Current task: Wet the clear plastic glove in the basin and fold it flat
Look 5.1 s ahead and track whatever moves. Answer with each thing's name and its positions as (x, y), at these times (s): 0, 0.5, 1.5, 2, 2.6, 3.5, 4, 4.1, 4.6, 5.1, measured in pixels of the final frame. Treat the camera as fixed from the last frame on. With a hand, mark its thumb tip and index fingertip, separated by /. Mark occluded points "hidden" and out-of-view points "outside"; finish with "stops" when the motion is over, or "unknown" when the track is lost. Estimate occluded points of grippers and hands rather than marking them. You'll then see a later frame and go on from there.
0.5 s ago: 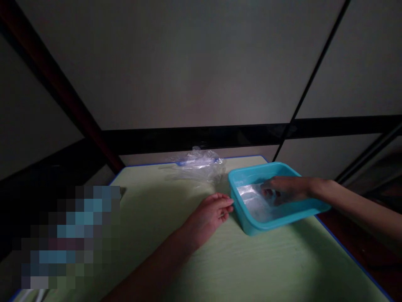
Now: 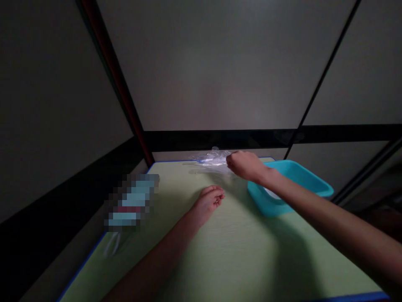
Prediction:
clear plastic glove: hidden (213, 165) (197, 223) (197, 228) (196, 233) (194, 226) (200, 223) (200, 224) (196, 218) (199, 218)
left hand: (225, 193)/(221, 190) (195, 197)/(191, 196) (171, 182)/(189, 188) unknown
right hand: (232, 165)/(231, 167) (208, 169)/(211, 165) (214, 192)/(207, 192) (219, 195)/(220, 182) (242, 214)/(228, 199) unknown

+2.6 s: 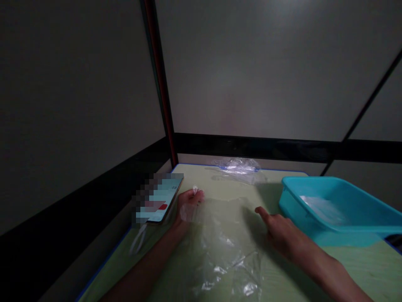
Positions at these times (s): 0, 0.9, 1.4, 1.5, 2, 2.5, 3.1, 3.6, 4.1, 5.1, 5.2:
clear plastic glove: (221, 245) (220, 236) (225, 235) (224, 236) (220, 228) (224, 228) (231, 231) (228, 229) (222, 231) (215, 231) (216, 233)
left hand: (204, 191)/(203, 199) (198, 183)/(199, 180) (231, 218)/(229, 201) (230, 217)/(227, 200) (220, 204)/(217, 190) (236, 234)/(237, 210) (244, 266)/(235, 211) (231, 238)/(242, 218) (231, 228)/(245, 226) (194, 179)/(201, 184) (199, 183)/(197, 176)

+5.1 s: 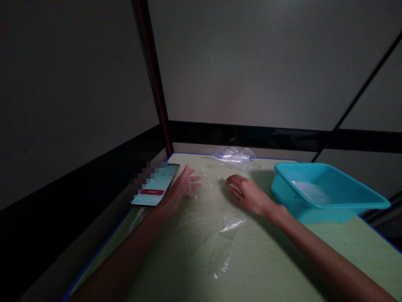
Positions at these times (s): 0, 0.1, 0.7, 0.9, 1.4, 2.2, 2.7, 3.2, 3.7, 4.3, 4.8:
clear plastic glove: (210, 214) (212, 215) (215, 220) (214, 221) (211, 217) (216, 216) (217, 219) (219, 224) (221, 223) (220, 208) (221, 204)
left hand: (190, 166)/(197, 171) (195, 169)/(193, 164) (220, 201)/(221, 186) (221, 202)/(217, 185) (212, 177)/(202, 167) (213, 179)/(215, 180) (211, 201)/(214, 202) (226, 203)/(227, 187) (224, 210)/(227, 193) (213, 199)/(205, 186) (212, 195)/(206, 181)
right hand: (231, 189)/(226, 184) (226, 205)/(221, 191) (224, 198)/(222, 184) (225, 201)/(228, 184) (231, 199)/(233, 182) (246, 191)/(237, 184) (235, 198)/(231, 182) (228, 203)/(225, 186) (231, 210)/(233, 188) (235, 200)/(239, 182) (238, 195)/(242, 179)

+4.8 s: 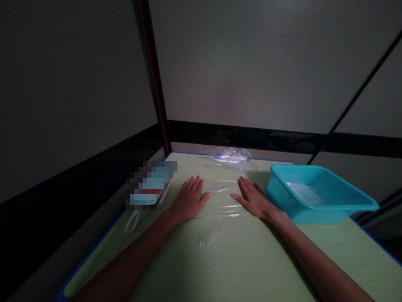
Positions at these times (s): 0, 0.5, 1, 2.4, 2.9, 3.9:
clear plastic glove: (217, 204) (215, 206) (214, 208) (223, 201) (222, 198) (220, 215)
left hand: (208, 195)/(203, 181) (214, 198)/(220, 197) (216, 195)/(220, 197) (222, 216)/(223, 195) (206, 202)/(207, 181) (212, 195)/(214, 176)
right hand: (234, 195)/(238, 179) (227, 230)/(225, 225) (221, 228)/(221, 229) (239, 197)/(234, 198) (260, 217)/(249, 209) (216, 292)/(192, 262)

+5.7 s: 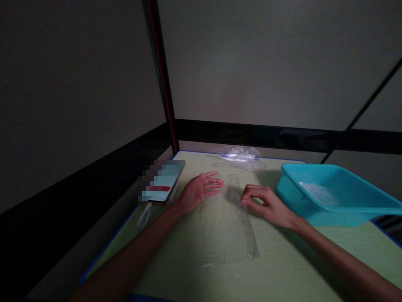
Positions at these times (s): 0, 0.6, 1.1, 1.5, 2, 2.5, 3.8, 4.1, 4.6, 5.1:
clear plastic glove: (226, 220) (224, 224) (224, 225) (222, 206) (222, 187) stops
left hand: (207, 176)/(218, 175) (213, 183)/(226, 192) (215, 184)/(227, 194) (216, 185)/(228, 195) (203, 170)/(224, 185) (211, 183)/(217, 180) (233, 211)/(234, 192) (228, 209)/(225, 191) (222, 205)/(219, 186) (208, 191)/(209, 182)
right hand: (243, 204)/(244, 210) (271, 262)/(264, 264) (268, 258)/(260, 260) (255, 216)/(247, 217) (238, 174)/(240, 176) (238, 175)/(240, 173) (235, 223)/(227, 195) unknown

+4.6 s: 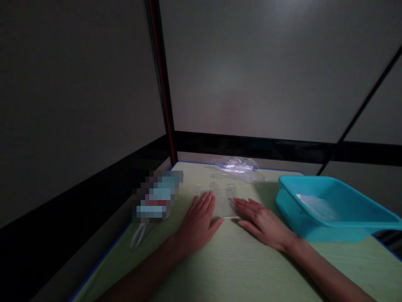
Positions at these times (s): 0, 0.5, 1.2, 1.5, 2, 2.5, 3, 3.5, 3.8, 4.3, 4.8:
left hand: (222, 219)/(218, 198) (207, 204)/(208, 194) (208, 207)/(208, 197) (208, 207)/(208, 199) (210, 208)/(210, 197) (210, 211)/(210, 197) (209, 210)/(210, 191) (224, 228)/(226, 207) (224, 229)/(228, 209) (211, 216)/(207, 196) (197, 198)/(197, 188)
right hand: (240, 224)/(232, 206) (242, 216)/(236, 201) (241, 221)/(235, 205) (241, 220)/(235, 205) (240, 219)/(235, 202) (241, 218)/(234, 203) (241, 217)/(236, 200) (237, 238)/(228, 209) (238, 238)/(229, 209) (239, 239)/(230, 208) (243, 239)/(236, 226)

